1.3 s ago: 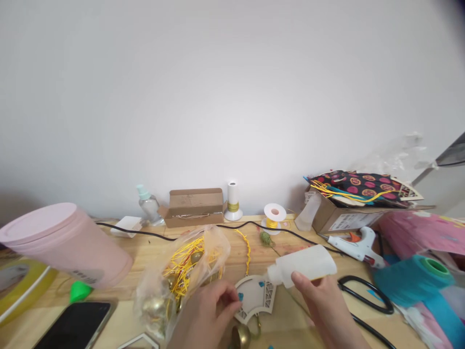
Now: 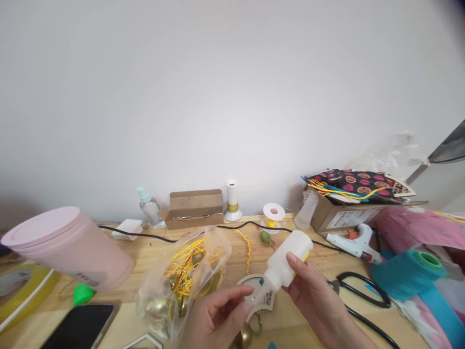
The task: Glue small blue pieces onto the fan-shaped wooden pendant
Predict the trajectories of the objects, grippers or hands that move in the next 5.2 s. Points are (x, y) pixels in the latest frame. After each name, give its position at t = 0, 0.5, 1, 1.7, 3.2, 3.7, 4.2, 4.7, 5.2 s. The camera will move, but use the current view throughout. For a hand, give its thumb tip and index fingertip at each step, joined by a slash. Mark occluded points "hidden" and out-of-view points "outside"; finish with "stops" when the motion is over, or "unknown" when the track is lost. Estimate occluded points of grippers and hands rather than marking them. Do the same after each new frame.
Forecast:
white glue bottle with yellow label: (287, 262) (287, 258) (295, 254) (308, 246) (281, 258) (283, 258) (284, 258) (290, 256) (285, 259)
right hand: (286, 250)/(280, 251) (274, 253)/(276, 254) unknown

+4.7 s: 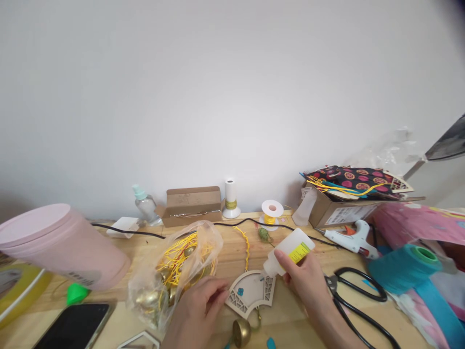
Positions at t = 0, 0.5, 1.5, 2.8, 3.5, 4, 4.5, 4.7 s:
white glue bottle with yellow label: (289, 252) (284, 256) (298, 250) (300, 250) stops
left hand: (226, 289)/(234, 288) (229, 296)/(236, 288) (247, 287)/(239, 277) (251, 285)/(256, 271) (249, 282)/(260, 275) (247, 279)/(261, 276) (249, 275)/(258, 273) (248, 276)/(254, 273)
right hand: (274, 248)/(281, 261) (268, 255)/(276, 258) (294, 237)/(291, 246) (295, 237)/(291, 246) (295, 236)/(289, 246) (295, 236)/(288, 246) (296, 236)/(291, 248) (298, 235)/(293, 247)

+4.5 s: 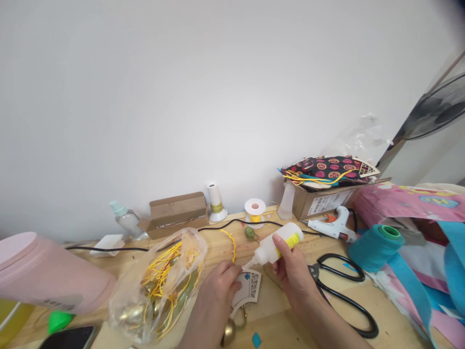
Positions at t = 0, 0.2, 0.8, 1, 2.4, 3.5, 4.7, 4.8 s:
white glue bottle with yellow label: (279, 243) (279, 243) (278, 244) (277, 245) (291, 252) (287, 257) (295, 252) (297, 252)
left hand: (234, 277)/(244, 273) (231, 278)/(238, 274) (234, 323)/(242, 285) (236, 324)/(241, 284) (241, 274)/(246, 283) (248, 299)/(250, 285) (242, 299)/(245, 275) (244, 298)/(246, 276)
right hand: (272, 233)/(271, 245) (273, 232)/(272, 243) (271, 232)/(272, 242) (271, 232)/(272, 241) (286, 239)/(286, 246) (280, 245)/(279, 258) (281, 244)/(288, 252) (283, 244)/(289, 249)

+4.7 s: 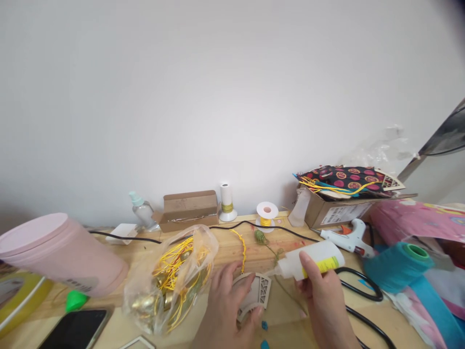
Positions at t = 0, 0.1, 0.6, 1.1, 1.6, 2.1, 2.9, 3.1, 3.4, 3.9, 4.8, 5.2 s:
white glue bottle with yellow label: (310, 261) (312, 261) (313, 261) (312, 260) (312, 260) (312, 260) (301, 260) (302, 261) (304, 261) (294, 260) (264, 247) (290, 248)
left hand: (253, 302)/(256, 277) (253, 301)/(256, 279) (252, 305)/(258, 284) (258, 302)/(256, 280) (258, 303)/(255, 275) (257, 303)/(259, 284) (228, 271)/(230, 267) (233, 271)/(237, 271) (245, 317)/(238, 321) outside/(240, 320) (240, 328)/(243, 288) (242, 325)/(242, 288)
right hand: (296, 250)/(302, 259) (298, 251)/(304, 256) (299, 249)/(304, 255) (300, 247)/(304, 254) (299, 249)/(303, 253) (299, 249)/(303, 255) (284, 254)/(293, 268) (286, 254)/(294, 270) (288, 256)/(295, 272) (276, 256)/(281, 261) (250, 253)/(258, 247) (276, 239)/(283, 252)

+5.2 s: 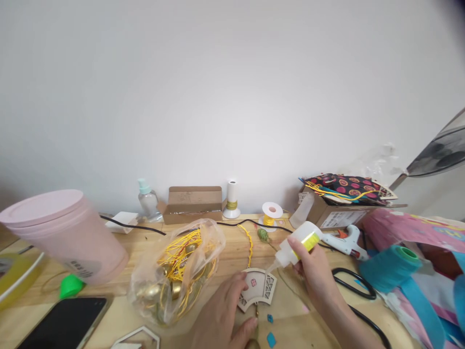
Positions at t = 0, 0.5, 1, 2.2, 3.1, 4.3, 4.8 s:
white glue bottle with yellow label: (298, 244) (311, 263) (315, 270) (307, 269) stops
left hand: (248, 317)/(247, 282) (249, 303)/(252, 313) (264, 307)/(270, 306) (271, 316)/(271, 321) (257, 275)/(261, 280) (256, 277)/(268, 265) (258, 275)/(269, 264)
right hand: (285, 234)/(290, 248) (311, 250)/(307, 255) (318, 255)/(310, 262) (308, 255)/(299, 259) (309, 252)/(302, 258) (308, 255)/(299, 257) (308, 254)/(298, 256)

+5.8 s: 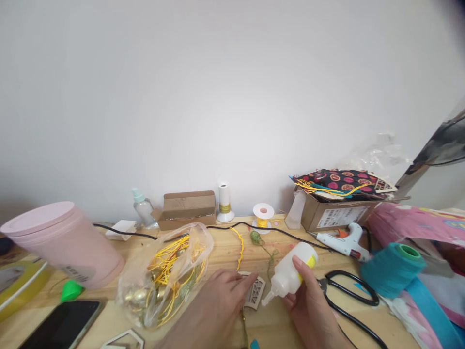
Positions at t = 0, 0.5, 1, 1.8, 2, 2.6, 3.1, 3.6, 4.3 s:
white glue bottle with yellow label: (294, 269) (293, 269) (294, 271) (264, 251) (267, 253) (268, 254) (244, 249) (236, 254) (228, 251)
fan-shaped wooden pendant with bell: (254, 291) (254, 291) (254, 291) (254, 291) (254, 291) (254, 291) (241, 294) (239, 297) (237, 299)
left hand: (233, 300)/(256, 276) (233, 303)/(253, 274) (246, 304)/(254, 273) (224, 287)/(229, 288) (223, 285)/(229, 288) (219, 277)/(220, 283) (212, 323)/(218, 334) (212, 326)/(217, 335) (211, 328)/(216, 337)
right hand: (290, 257)/(285, 259) (292, 256)/(287, 259) (290, 256)/(287, 259) (260, 239)/(259, 244) (264, 240)/(263, 245) (265, 240)/(262, 249) (228, 259)/(237, 253) (222, 265)/(230, 252) (219, 263)/(225, 252)

